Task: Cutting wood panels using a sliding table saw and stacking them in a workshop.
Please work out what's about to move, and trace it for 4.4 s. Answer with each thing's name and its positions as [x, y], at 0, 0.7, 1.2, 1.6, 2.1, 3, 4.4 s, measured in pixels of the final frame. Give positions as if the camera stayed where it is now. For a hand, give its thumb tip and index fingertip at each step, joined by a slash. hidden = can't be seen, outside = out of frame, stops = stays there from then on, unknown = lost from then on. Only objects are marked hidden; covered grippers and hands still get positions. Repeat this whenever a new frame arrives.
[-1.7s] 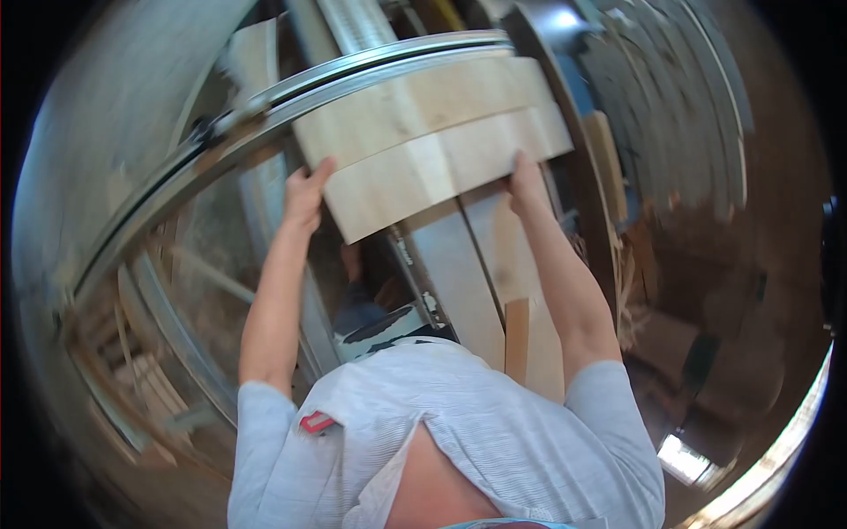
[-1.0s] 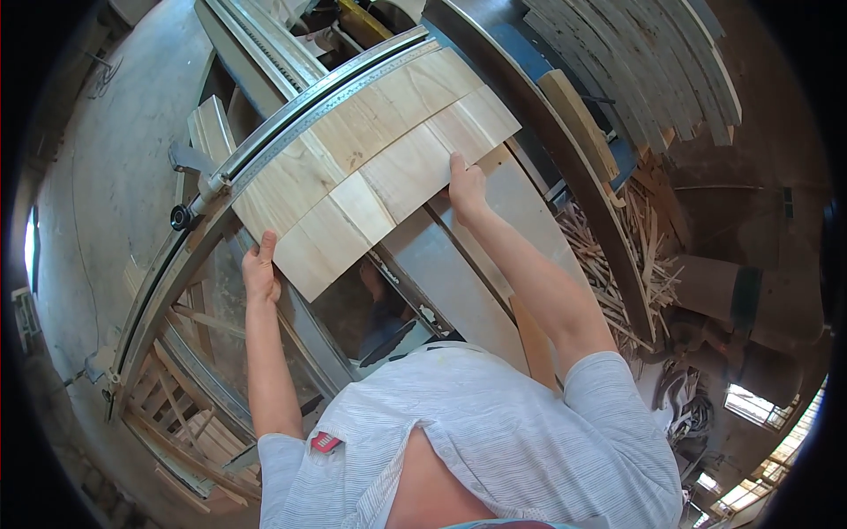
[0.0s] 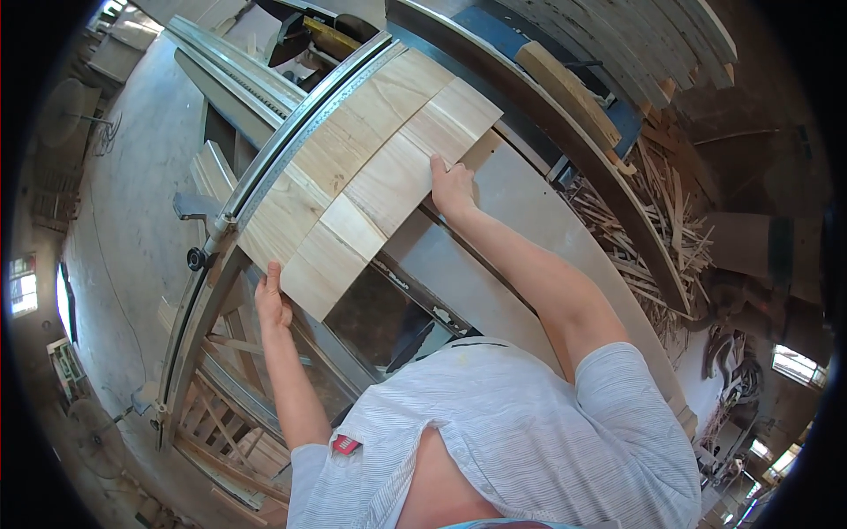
pair of light wood panels: [364, 179] [359, 175] [361, 175] [372, 162] [393, 146] [453, 96] [342, 72]
saw sliding table with crosscut fence: [254, 183] [247, 188] [247, 180] [249, 171] [243, 173] [257, 128] [214, 134]
left hand: [270, 261]/[277, 260] [273, 265]/[274, 262] [275, 262]/[275, 275] [304, 213]/[278, 198] [395, 106]/[375, 70] [425, 93]/[407, 54] [346, 62]/[329, 27]
right hand: [433, 156]/[456, 171] [432, 155]/[451, 171] [430, 154]/[449, 170] [437, 149]/[456, 165] [440, 147]/[457, 158] [495, 106]/[494, 141] [403, 55]/[405, 91]

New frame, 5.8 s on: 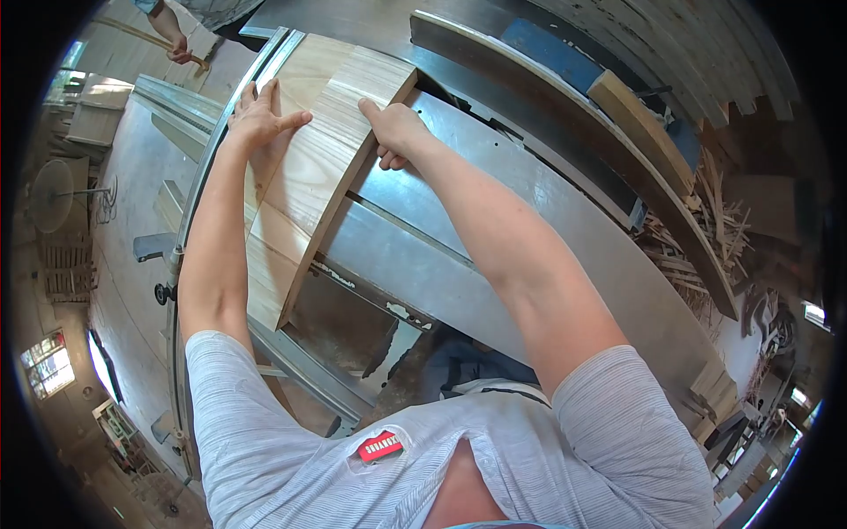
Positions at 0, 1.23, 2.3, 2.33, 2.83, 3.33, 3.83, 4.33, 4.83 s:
pair of light wood panels: [315, 159] [462, 219] [536, 209] [535, 211] [520, 261] [475, 289] [487, 287] [498, 260] [498, 263]
saw sliding table with crosscut fence: [199, 192] [291, 250] [374, 245] [372, 250] [348, 293] [335, 302] stops
left hand: [312, 121]/[272, 80] [465, 190]/[415, 124] [533, 207]/[508, 140] [531, 209]/[506, 140] [529, 231]/[480, 167] [392, 383]/[352, 393] [399, 379]/[406, 384] [408, 356]/[412, 352] [406, 356]/[406, 351]
right hand: [363, 102]/[381, 143] [564, 264]/[557, 275] [613, 280]/[607, 275] [610, 280]/[601, 271] [542, 304]/[560, 270] [529, 307]/[547, 286] [541, 297]/[554, 280] [552, 261]/[562, 252] [560, 255]/[567, 256]

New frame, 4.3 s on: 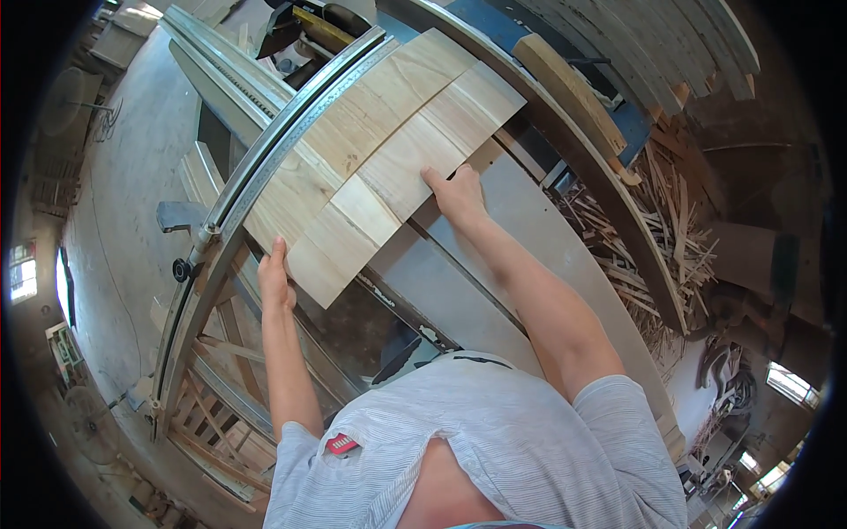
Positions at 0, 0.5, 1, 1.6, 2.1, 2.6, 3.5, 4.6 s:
pair of light wood panels: [375, 161] [372, 161] [373, 152] [364, 133] [355, 122] [334, 105] [306, 87] [368, 100]
saw sliding table with crosscut fence: [242, 183] [242, 183] [242, 183] [230, 173] [228, 160] [212, 149] [191, 118] [246, 110]
left hand: [276, 237]/[287, 244] [274, 235]/[282, 242] [380, 126]/[357, 92] [375, 105]/[350, 65] [358, 97]/[335, 60] [333, 79]/[311, 47] [307, 52]/[288, 24] [345, 90]/[331, 47]
right hand: [428, 170]/[450, 174] [431, 160]/[449, 174] [445, 140]/[450, 186] [437, 119]/[445, 171] [414, 105]/[427, 155] [385, 84]/[397, 126] [357, 56]/[362, 95] [422, 112]/[427, 148]

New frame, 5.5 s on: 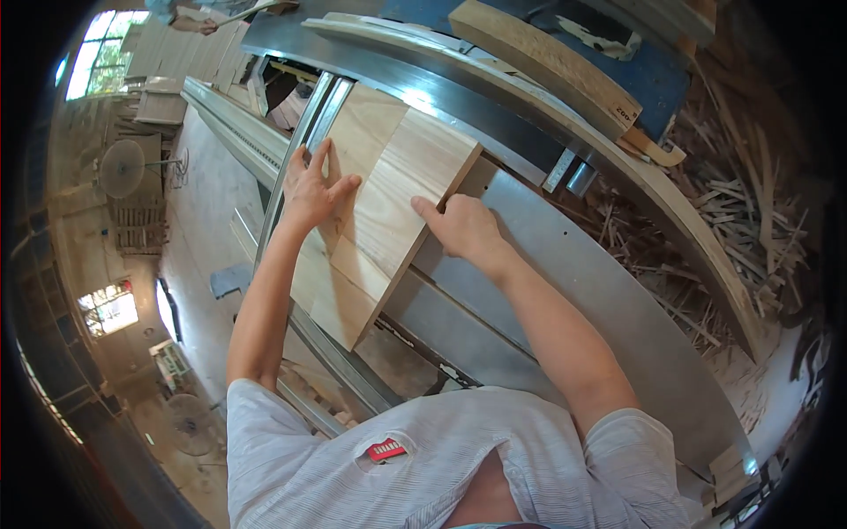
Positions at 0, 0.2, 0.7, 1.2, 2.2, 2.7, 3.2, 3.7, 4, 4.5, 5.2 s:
pair of light wood panels: [371, 205] [370, 205] [370, 207] [385, 197] [387, 189] [381, 193] [363, 186] [323, 147] [293, 135] [263, 129] [255, 137]
saw sliding table with crosscut fence: [274, 231] [269, 244] [268, 256] [268, 256] [268, 256] [268, 256] [256, 250] [235, 207] [220, 194] [207, 181] [210, 184]
left hand: [355, 176]/[324, 138] [344, 173]/[314, 147] [306, 288]/[307, 290] [330, 271]/[345, 275] [328, 261]/[342, 270] [367, 181]/[334, 148] [359, 166]/[325, 131] [319, 129]/[293, 102] [291, 118]/[270, 96] [261, 109]/[245, 91] [254, 113]/[240, 99]
right hand: [417, 202]/[446, 228] [421, 202]/[446, 223] [408, 229]/[440, 221] [444, 205]/[467, 203] [445, 184]/[472, 200] [437, 177]/[459, 217] [411, 173]/[438, 221] [355, 130]/[388, 170] [320, 119]/[346, 150] [274, 106]/[299, 134] [264, 114]/[290, 135]

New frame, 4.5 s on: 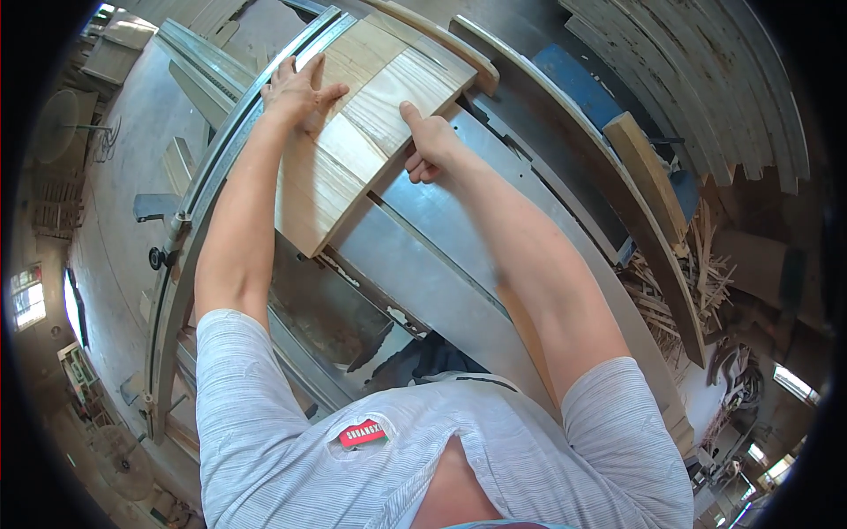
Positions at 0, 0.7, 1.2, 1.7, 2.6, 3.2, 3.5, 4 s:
pair of light wood panels: [347, 122] [316, 127] [368, 161] [461, 246] [520, 257] [515, 235] [516, 232] [523, 234]
saw sliding table with crosscut fence: [205, 172] [195, 176] [232, 199] [285, 257] [306, 262] stops
left hand: [345, 90]/[318, 53] [324, 91]/[297, 60] [373, 126]/[345, 87] [440, 209]/[399, 169] [436, 312]/[430, 316] [438, 285]/[428, 284] [440, 276]/[414, 270] [502, 240]/[470, 187]
right hand: [405, 102]/[413, 152] [373, 104]/[386, 145] [434, 146]/[439, 189] [534, 232]/[523, 270] [556, 292]/[556, 286] [555, 262]/[553, 263] [563, 254]/[560, 266] [572, 239]/[558, 262]

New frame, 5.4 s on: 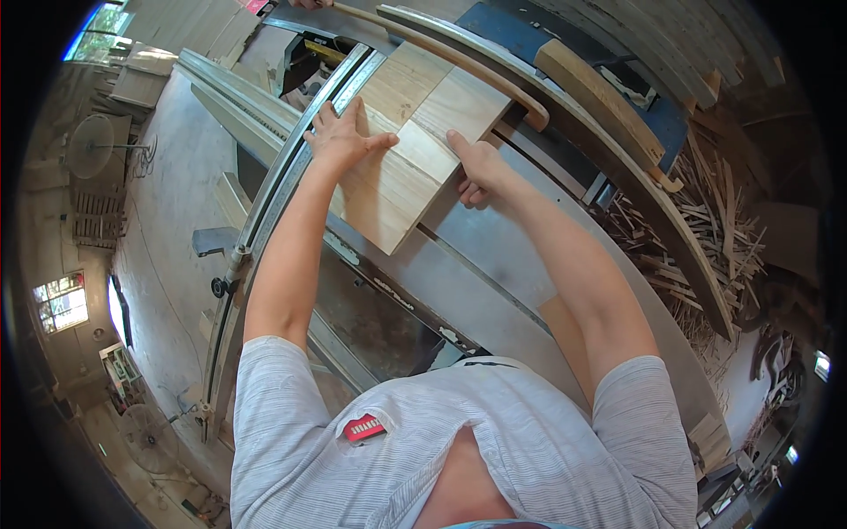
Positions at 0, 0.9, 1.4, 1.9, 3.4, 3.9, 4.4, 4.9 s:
pair of light wood panels: [400, 139] [316, 92] [282, 88] [289, 96] [436, 182] [438, 174] [453, 152] [454, 147]
saw sliding table with crosscut fence: [265, 201] [220, 157] [203, 146] [206, 151] [292, 221] stops
right hand: [451, 130]/[463, 175] [349, 77]/[363, 110] [312, 67]/[324, 96] [314, 72]/[327, 101] [485, 202]/[490, 213] [471, 225]/[484, 228] [486, 194]/[498, 198] [492, 182]/[507, 195]

